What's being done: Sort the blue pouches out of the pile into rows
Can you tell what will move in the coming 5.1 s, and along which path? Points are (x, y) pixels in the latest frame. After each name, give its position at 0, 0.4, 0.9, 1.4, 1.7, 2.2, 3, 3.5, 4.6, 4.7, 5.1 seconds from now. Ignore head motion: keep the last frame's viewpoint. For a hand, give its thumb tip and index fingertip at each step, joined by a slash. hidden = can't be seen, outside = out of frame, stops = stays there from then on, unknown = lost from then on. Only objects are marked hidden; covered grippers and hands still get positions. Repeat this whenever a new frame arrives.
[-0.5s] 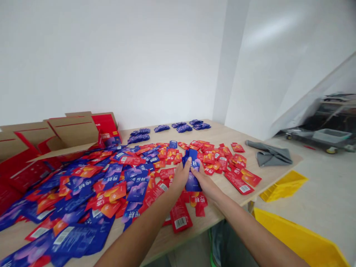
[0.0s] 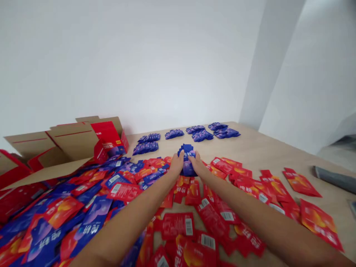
stack of blue pouches: (187, 160) (191, 152) (181, 147) (176, 140) stops
left hand: (185, 149)/(184, 153) (190, 145)/(188, 149) (178, 141)/(176, 143) (172, 139)/(175, 140) (173, 146)/(174, 144) (178, 151)/(170, 143) stops
right hand: (189, 155)/(194, 149) (189, 145)/(186, 149) (178, 141)/(177, 145) (173, 140)/(179, 133) (174, 144)/(180, 138) (179, 140)/(181, 143) (181, 140)/(181, 142) (178, 144)/(181, 139) (183, 142)/(181, 140) (183, 142)/(181, 140) (184, 147)/(183, 140)

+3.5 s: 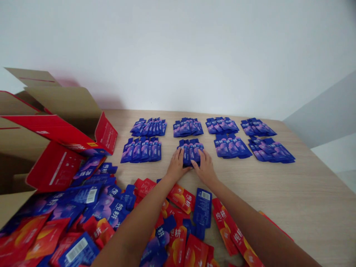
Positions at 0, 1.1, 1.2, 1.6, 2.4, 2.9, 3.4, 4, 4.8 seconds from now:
left hand: (190, 167)/(184, 148) (192, 165)/(183, 148) (191, 164)/(183, 148) (191, 164)/(183, 148) (181, 163)/(182, 148) (180, 163)/(182, 149) (178, 162)/(180, 149) (181, 156)/(176, 148) (176, 153)/(175, 139)
right hand: (193, 160)/(199, 150) (201, 152)/(198, 145) (201, 152)/(197, 145) (201, 164)/(201, 150) (194, 153)/(194, 154) (202, 152)/(201, 153) (211, 164)/(210, 161) (213, 169)/(211, 167) (212, 172)/(209, 163)

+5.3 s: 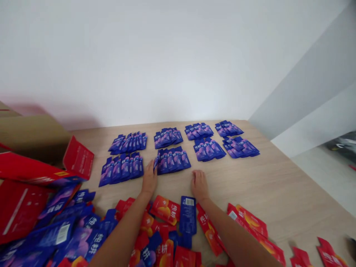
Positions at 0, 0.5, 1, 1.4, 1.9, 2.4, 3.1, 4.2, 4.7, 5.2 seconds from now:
single blue pouch: (188, 216) (188, 216) (188, 216) (188, 216) (188, 216) (188, 216) (188, 216) (188, 216) (211, 243) (216, 266)
left hand: (155, 167)/(155, 160) (171, 164)/(175, 152) (181, 168)/(175, 156) (169, 167)/(168, 156) (165, 170)/(161, 161) (161, 171)/(159, 162) (160, 172)/(161, 163) (171, 186)/(171, 174) (224, 253)/(212, 225) outside/(214, 238)
right hand: (195, 179)/(191, 173) (195, 179)/(191, 174) (195, 179)/(190, 175) (195, 179)/(190, 175) (195, 179)/(190, 174) (193, 177)/(190, 171) (181, 167)/(177, 164) outside outside outside

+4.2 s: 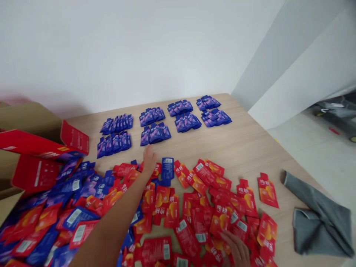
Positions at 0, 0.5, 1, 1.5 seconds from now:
single blue pouch: (167, 168) (182, 184) (183, 195) (170, 245)
left hand: (154, 153)/(153, 144) (191, 189)/(185, 175) (188, 198)/(185, 181) (162, 216)/(168, 209)
right hand: (223, 250)/(223, 235) (224, 253)/(226, 236) (224, 248)/(223, 234) (223, 247)/(221, 227)

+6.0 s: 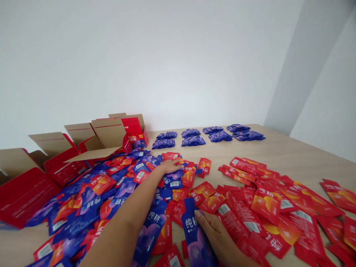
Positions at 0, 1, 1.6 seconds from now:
single blue pouch: (195, 234) (204, 245) (206, 235)
left hand: (184, 167)/(179, 161) (206, 181)/(208, 172) outside
right hand: (194, 211)/(194, 230) (205, 217)/(212, 238) (205, 208)/(205, 222)

